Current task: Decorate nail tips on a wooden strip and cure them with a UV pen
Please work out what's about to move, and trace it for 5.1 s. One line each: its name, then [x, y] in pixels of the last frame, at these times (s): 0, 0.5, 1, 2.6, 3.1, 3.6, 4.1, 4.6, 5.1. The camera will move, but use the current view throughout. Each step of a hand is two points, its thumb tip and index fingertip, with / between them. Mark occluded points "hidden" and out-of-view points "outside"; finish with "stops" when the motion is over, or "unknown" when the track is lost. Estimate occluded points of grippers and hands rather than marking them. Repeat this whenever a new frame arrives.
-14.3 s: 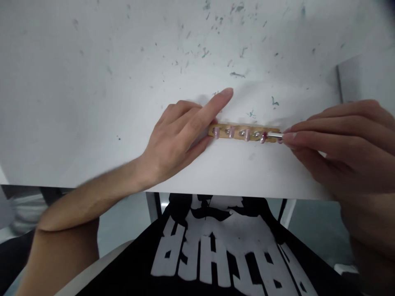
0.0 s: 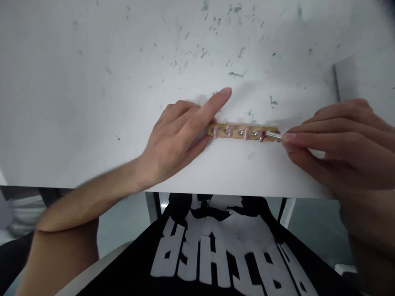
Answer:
small thin metal nail-art tool: hidden [268, 132] [260, 132] [259, 132] [265, 132] [272, 131] [291, 116] [275, 131] [262, 162]
left hand: [211, 135]/[238, 86] [213, 135]/[236, 96] [216, 135]/[230, 102] [213, 135]/[234, 103] [213, 135]/[236, 101] [213, 140]/[237, 97] [188, 126]/[168, 26] [175, 100]/[147, 123] [136, 77]/[122, 106]

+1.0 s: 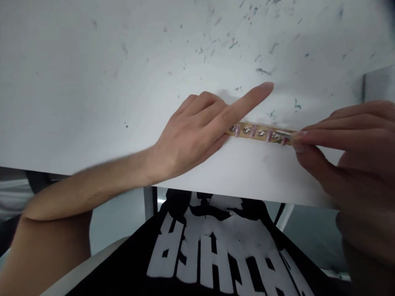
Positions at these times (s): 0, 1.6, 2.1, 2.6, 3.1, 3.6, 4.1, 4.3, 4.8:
small thin metal nail-art tool: [286, 134] [285, 133] [292, 134] [301, 134] [334, 118] [315, 132] [309, 165] [297, 168] [283, 142]
left hand: [237, 132]/[264, 96] [236, 131]/[269, 98] [235, 132]/[273, 95] [232, 138]/[277, 91] unknown

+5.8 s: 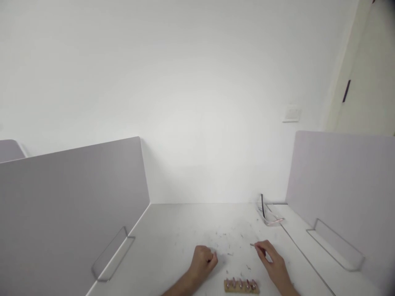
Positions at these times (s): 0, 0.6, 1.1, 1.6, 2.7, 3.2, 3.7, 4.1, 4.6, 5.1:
small thin metal nail-art tool: [253, 245] [248, 267] [251, 270] [250, 273] [246, 275] [246, 276] [246, 276] [246, 275] [246, 276] [245, 280]
left hand: [218, 255]/[206, 265] [220, 253]/[217, 262] [230, 272]/[229, 267] [239, 295]/[237, 282] [239, 295]/[236, 285] outside/[235, 285] stops
right hand: [259, 251]/[256, 249] [255, 271]/[252, 273] [258, 277]/[254, 274] [255, 277]/[250, 275] [252, 280]/[247, 275] [252, 280]/[247, 276] [251, 277]/[247, 277] [252, 278]/[246, 276] [252, 279]/[247, 277] [251, 283]/[245, 281]

